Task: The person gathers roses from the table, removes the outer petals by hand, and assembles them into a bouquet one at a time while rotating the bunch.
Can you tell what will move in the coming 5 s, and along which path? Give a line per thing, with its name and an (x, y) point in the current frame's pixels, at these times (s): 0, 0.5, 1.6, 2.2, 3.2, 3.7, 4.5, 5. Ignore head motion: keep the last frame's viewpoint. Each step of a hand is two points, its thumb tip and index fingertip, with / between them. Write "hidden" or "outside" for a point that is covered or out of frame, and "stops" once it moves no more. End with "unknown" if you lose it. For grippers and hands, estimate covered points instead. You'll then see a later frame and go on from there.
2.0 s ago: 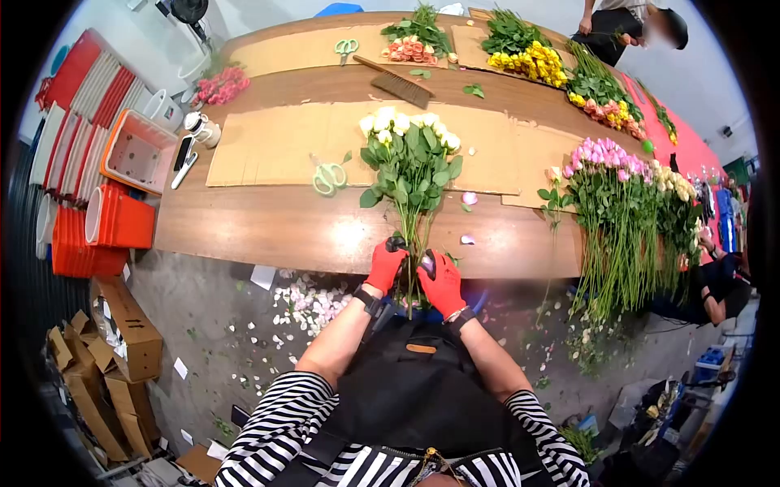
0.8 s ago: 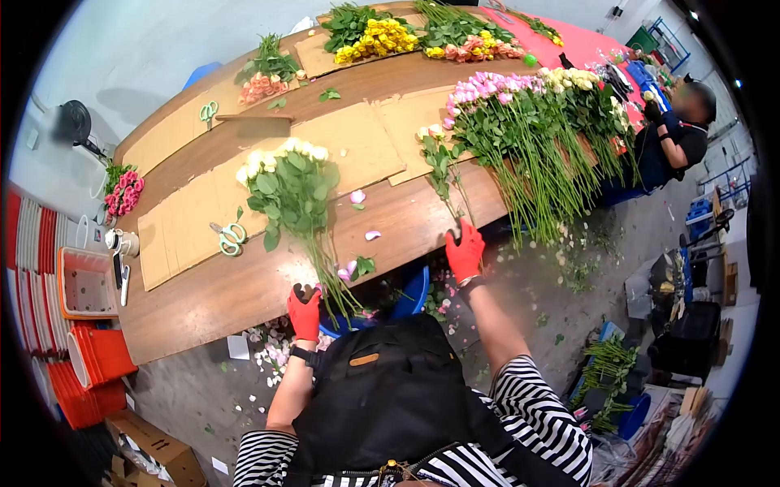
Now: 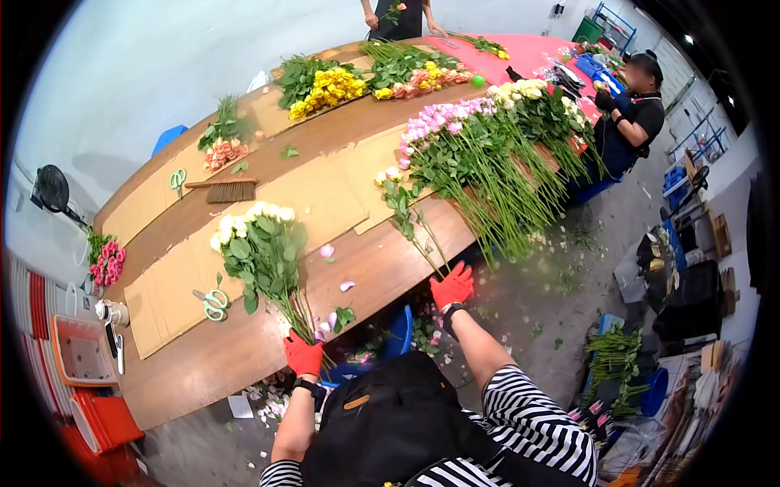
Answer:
pair of peach roses: (403, 211) (382, 204) (326, 332) (333, 343) (311, 347) (312, 342) (312, 341) (317, 331)
left hand: (320, 344)/(289, 330) (284, 333)/(268, 322) (337, 349)/(320, 323) (337, 364)/(321, 330) (309, 362)/(301, 339) (314, 359)/(298, 330) (328, 354)/(322, 329) (326, 356)/(315, 326)
right hand: (431, 278)/(464, 262) (412, 280)/(414, 276) (357, 352)/(351, 324) (364, 357)/(353, 336) (362, 349)/(346, 332) (332, 374)/(314, 343) (311, 364)/(308, 346) (337, 374)/(325, 355)

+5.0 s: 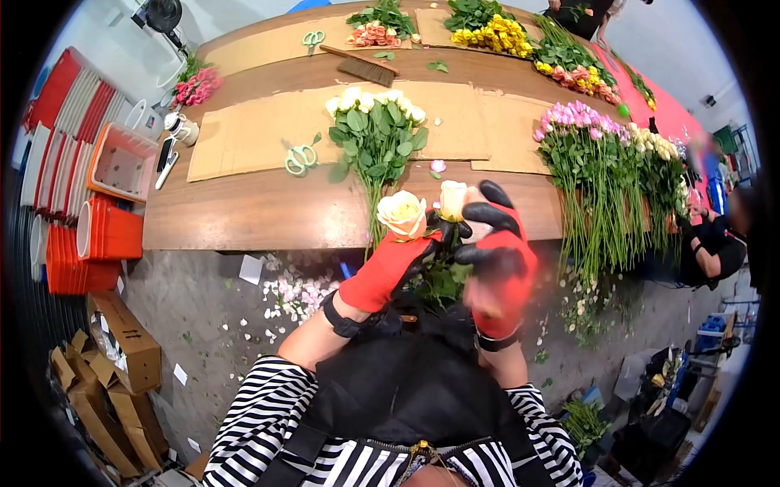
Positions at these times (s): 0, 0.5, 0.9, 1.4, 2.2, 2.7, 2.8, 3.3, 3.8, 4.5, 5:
pair of peach roses: (425, 222) (426, 227) (433, 235) (363, 182) (425, 179) (535, 166) (526, 168) stops
bunch of cream roses: (375, 139) (375, 139) (375, 139) (375, 139) (375, 139) (375, 139) (375, 139) (375, 139) (396, 143) (376, 167) (376, 167)
left hand: (441, 244)/(444, 211) (444, 244)/(450, 220) (440, 252)/(445, 225) (368, 169)/(378, 150) (373, 175)/(386, 162) (335, 218)/(348, 210) (333, 226)/(344, 217) (388, 249)/(371, 244) (389, 263)/(393, 255) (377, 244)/(382, 239) (362, 189)/(366, 178)
right hand: (467, 261)/(470, 234) (449, 233)/(456, 212) (471, 219)/(477, 199) (458, 294)/(485, 239) (496, 289)/(498, 273) (535, 248)/(540, 241) (529, 244)/(535, 240) (432, 231)/(446, 213) (424, 234)/(437, 215) (456, 244)/(461, 236) (461, 257)/(467, 243)

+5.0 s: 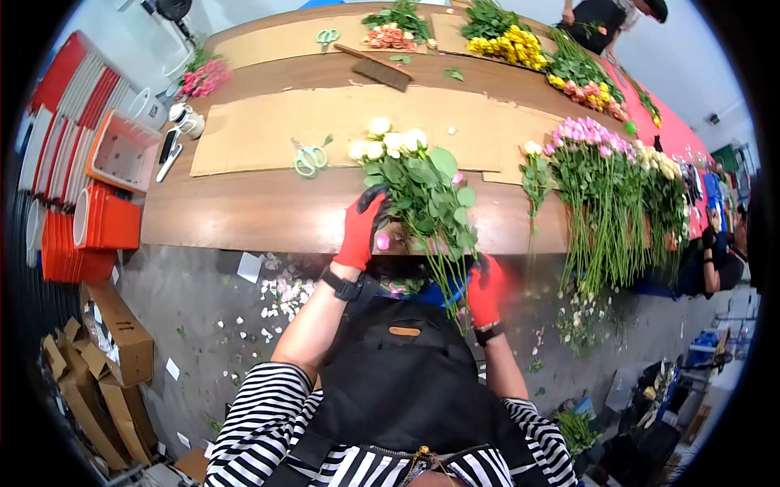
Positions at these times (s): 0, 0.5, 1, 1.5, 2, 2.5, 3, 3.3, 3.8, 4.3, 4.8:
cream rose: (408, 189) (395, 198) (421, 223) (409, 219) (419, 214) (394, 212) (373, 222) (378, 224) (375, 226) (357, 216) (375, 228)
left hand: (381, 198)/(385, 187) (390, 221)/(393, 202) (416, 249)/(418, 227) (406, 249)/(403, 226) (409, 249)/(414, 222) (388, 247)/(383, 218) (370, 252)/(366, 229) (379, 250)/(359, 229) (376, 250)/(357, 227) (364, 242)/(355, 225) (373, 246)/(353, 227)
right hand: (473, 270)/(480, 256) (447, 304)/(453, 281) (444, 251)/(461, 229) (454, 257)/(473, 221) (463, 224)/(449, 214) (428, 222)/(428, 194) (424, 225)/(421, 203) (400, 248)/(409, 218) (411, 239)/(411, 208) (420, 262)/(419, 232) (376, 256)/(392, 231)

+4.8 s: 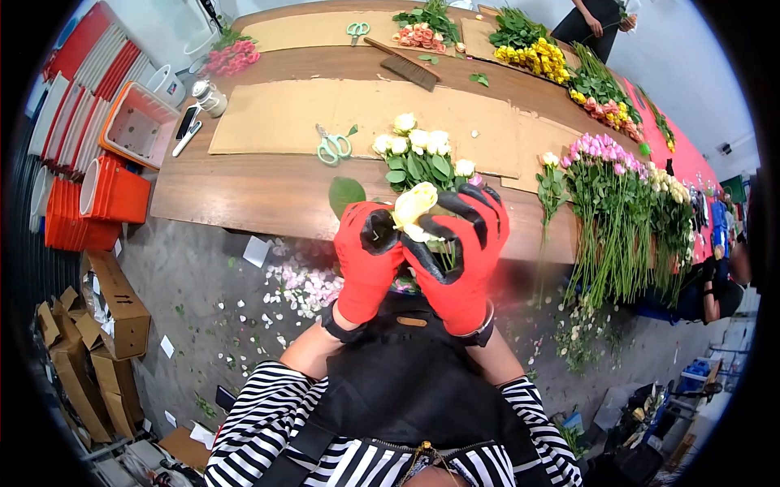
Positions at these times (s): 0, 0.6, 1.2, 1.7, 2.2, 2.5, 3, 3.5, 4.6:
cream rose: (412, 215) (392, 212) (414, 227) (411, 221) (413, 226) (335, 203) (262, 204) (342, 203) (347, 234)
cream rose: hidden hidden hidden hidden hidden hidden (469, 213) (474, 191) (398, 208)
left hand: (405, 234)/(388, 213) (387, 229)/(388, 211) (402, 253)/(406, 229) (398, 244)/(396, 219) (402, 244)/(400, 228) (321, 214)/(327, 196) (246, 185)/(240, 150) (346, 200)/(353, 184) (388, 238)/(378, 215)
right hand: (413, 242)/(434, 218) (453, 304)/(447, 258) (452, 226)/(442, 213) (469, 233)/(470, 206) (433, 246)/(448, 226) (441, 277)/(440, 256) (470, 259)/(484, 249) (491, 244)/(494, 236) (414, 223)/(422, 175)

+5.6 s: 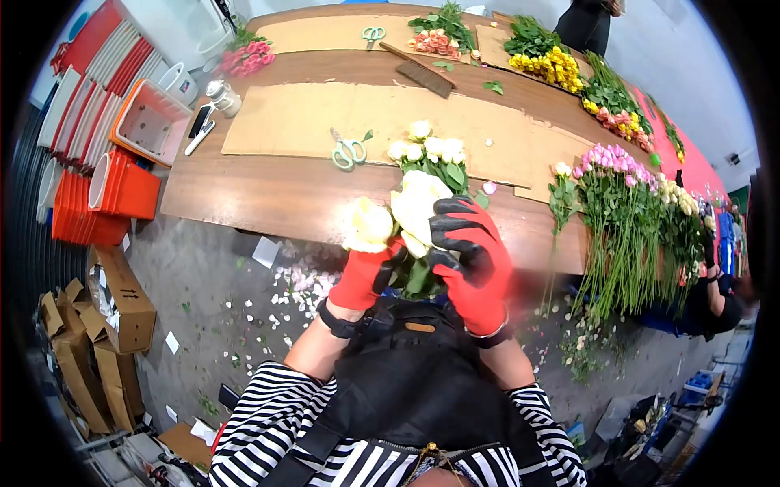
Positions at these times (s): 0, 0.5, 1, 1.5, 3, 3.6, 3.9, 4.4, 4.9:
cream rose: (369, 230) (345, 216) (388, 247) (378, 234) (402, 265) (366, 243) (378, 248) (384, 239) (376, 231)
cream rose: (420, 215) (403, 200) (425, 209) (420, 207) (415, 215) (409, 219) (422, 224) (417, 208) (417, 207)
left hand: (410, 242)/(405, 222) (395, 239)/(398, 217) (409, 247)/(397, 217) (408, 243)/(392, 217) (422, 256)/(396, 233) (405, 248)/(403, 209) (400, 240)/(411, 212) (410, 243)/(407, 207) (407, 234)/(402, 215)
right hand: (433, 263)/(444, 236) (485, 257)/(474, 234) (438, 229)/(457, 205) (478, 220)/(479, 204) (431, 245)/(455, 227) (480, 232)/(483, 191) (454, 228)/(454, 199) (466, 248)/(476, 210) (448, 234)/(461, 209)

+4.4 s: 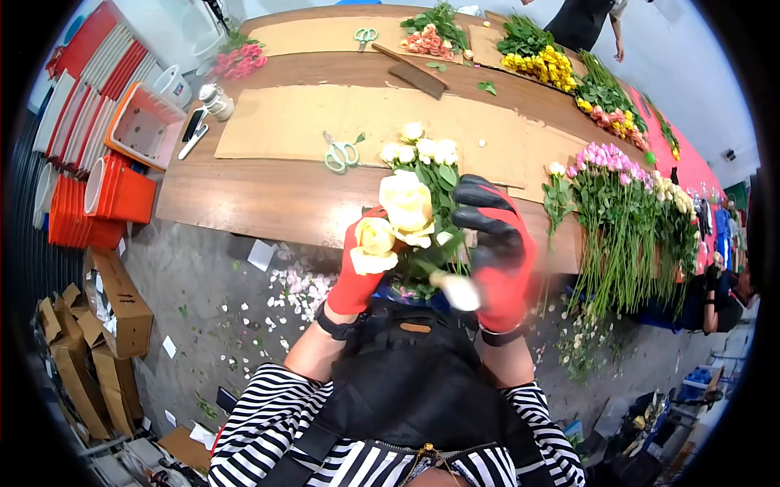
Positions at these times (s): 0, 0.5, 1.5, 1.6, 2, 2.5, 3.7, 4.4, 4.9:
cream rose: (374, 243) (367, 235) (280, 231) (283, 227) (290, 192) (305, 212) (336, 250) (350, 260) (381, 275)
cream rose: (408, 212) (407, 211) (318, 217) (321, 216) (306, 171) (322, 177) (356, 213) (372, 221) (361, 223)
cream rose: hidden hidden (450, 201) (451, 201) (383, 163) (366, 181) (397, 212) (416, 222) (414, 215)
left hand: (400, 247)/(397, 211) (398, 238)/(392, 219) (329, 224)/(323, 199) (331, 225)/(325, 200) (336, 197)/(336, 176) (353, 229)/(359, 212) (371, 261)/(388, 246) (388, 270)/(396, 257) (340, 244)/(362, 221)
right hand: (455, 253)/(464, 215) (438, 238)/(450, 213) (467, 253)/(476, 247) (475, 246)/(483, 241) (470, 272)/(476, 264) (439, 289)/(446, 263) (451, 257)/(475, 218) (451, 244)/(453, 223) (426, 255)/(456, 211)

